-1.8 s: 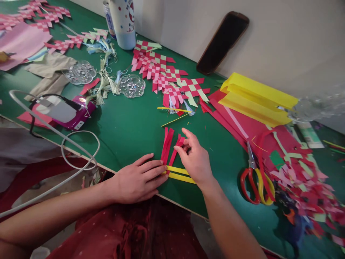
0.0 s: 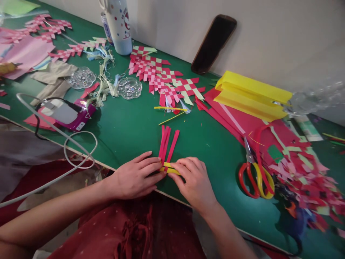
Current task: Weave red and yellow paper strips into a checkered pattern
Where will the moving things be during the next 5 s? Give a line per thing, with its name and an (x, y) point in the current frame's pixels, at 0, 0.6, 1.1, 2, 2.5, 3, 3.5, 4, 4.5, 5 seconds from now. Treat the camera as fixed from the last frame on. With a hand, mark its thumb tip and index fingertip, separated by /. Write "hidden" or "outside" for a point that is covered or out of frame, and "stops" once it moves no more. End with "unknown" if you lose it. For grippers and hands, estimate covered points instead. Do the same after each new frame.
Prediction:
right hand: (171, 170)/(170, 165) (173, 166)/(170, 161) (176, 140)/(172, 132) (179, 130)/(179, 131) (169, 138)/(169, 124) (172, 138)/(168, 124) (171, 168)/(171, 165) (174, 166)/(171, 167) (172, 149)/(168, 145) (167, 146)/(168, 147)

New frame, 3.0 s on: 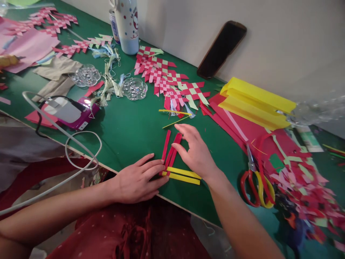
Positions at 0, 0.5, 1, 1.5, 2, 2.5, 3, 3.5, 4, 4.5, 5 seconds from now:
left hand: (157, 189)/(169, 179) (158, 189)/(169, 178) (157, 191)/(169, 179) (158, 191)/(169, 179) (158, 190)/(169, 179) (159, 190)/(169, 178) (158, 190)/(169, 178) (158, 190)/(169, 178) (158, 190)/(169, 179) (158, 191)/(169, 175) (168, 161)/(178, 159)
right hand: (177, 143)/(173, 129) (174, 174)/(174, 170) (177, 171)/(174, 172) (176, 154)/(172, 149) (171, 150)/(171, 151) (170, 147)/(170, 147) (174, 172)/(174, 169) (175, 171)/(172, 165) (175, 172)/(172, 165) (175, 176)/(170, 172) (177, 176)/(172, 175)

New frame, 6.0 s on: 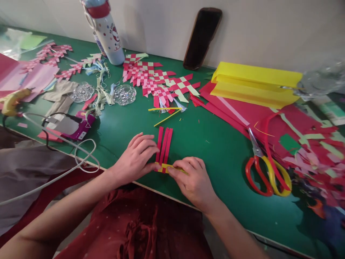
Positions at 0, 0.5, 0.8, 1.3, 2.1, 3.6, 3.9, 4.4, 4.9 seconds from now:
left hand: (161, 165)/(160, 152) (157, 168)/(154, 163) (157, 168)/(155, 164) (154, 178)/(160, 170) (163, 196)/(165, 172) (163, 191)/(164, 173) (163, 191)/(164, 172) (163, 193)/(164, 172) (156, 197)/(164, 168)
right hand: (172, 171)/(167, 170) (172, 171)/(167, 170) (172, 171)/(167, 168) (172, 171)/(167, 168) (180, 168)/(182, 162) (169, 162)/(165, 159) (167, 163)/(159, 161) (173, 162)/(166, 156) (169, 177)/(164, 168)

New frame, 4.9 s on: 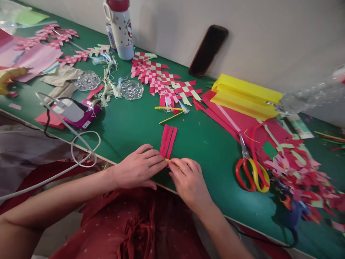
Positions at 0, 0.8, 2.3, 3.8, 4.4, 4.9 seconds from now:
red and yellow paper strip weave: (167, 150) (167, 152) (167, 150) (162, 161) (171, 163) (181, 147)
left hand: (159, 189)/(167, 162) (157, 173)/(166, 161) (163, 165)/(165, 161) (144, 155)/(152, 158) (171, 180)/(179, 151) (182, 155)/(182, 150)
right hand: (171, 171)/(167, 163) (171, 171)/(167, 165) (167, 166)/(168, 156) (158, 186)/(155, 175) (179, 166)/(175, 161) (183, 144)/(179, 138)

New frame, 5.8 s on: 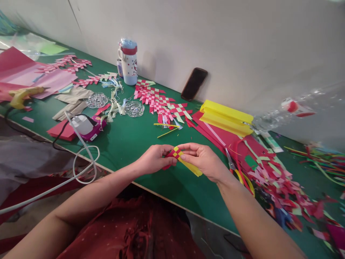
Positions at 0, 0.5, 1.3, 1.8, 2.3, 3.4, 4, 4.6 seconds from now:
red and yellow paper strip weave: (178, 155) (179, 151) (172, 144) (163, 159) (164, 163) (165, 161) (168, 165) (168, 164)
left hand: (178, 162)/(175, 161) (178, 155)/(172, 157) (156, 153)/(161, 145) (154, 178)/(158, 173) (155, 188)/(160, 174) (155, 186)/(160, 175) (159, 200)/(164, 172) (156, 197)/(165, 173)
right hand: (178, 156)/(176, 149) (178, 151)/(177, 149) (178, 154)/(174, 151) (163, 174)/(160, 170) (171, 173)/(167, 168) (173, 172)/(168, 171) (183, 151)/(177, 149) (223, 127)/(219, 124)

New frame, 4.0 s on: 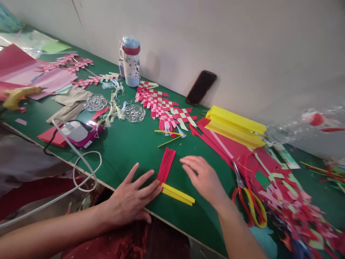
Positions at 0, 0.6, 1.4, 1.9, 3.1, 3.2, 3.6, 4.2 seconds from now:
folded yellow paper strip: (170, 136) (170, 136) (167, 137) (193, 152) (206, 168) (207, 168) (204, 171) (204, 171)
left hand: (154, 223)/(162, 188) (152, 216)/(163, 189) (151, 215)/(163, 189) (149, 216)/(162, 186) (157, 223)/(164, 188) (156, 222)/(165, 188) (153, 217)/(165, 188) (151, 225)/(163, 187)
right hand: (185, 166)/(178, 162) (232, 139)/(227, 135) (177, 137)/(174, 139) (185, 159)/(186, 160) (198, 169)/(195, 170) (199, 170)/(196, 173) (216, 186)/(214, 183) (176, 152)/(172, 148)

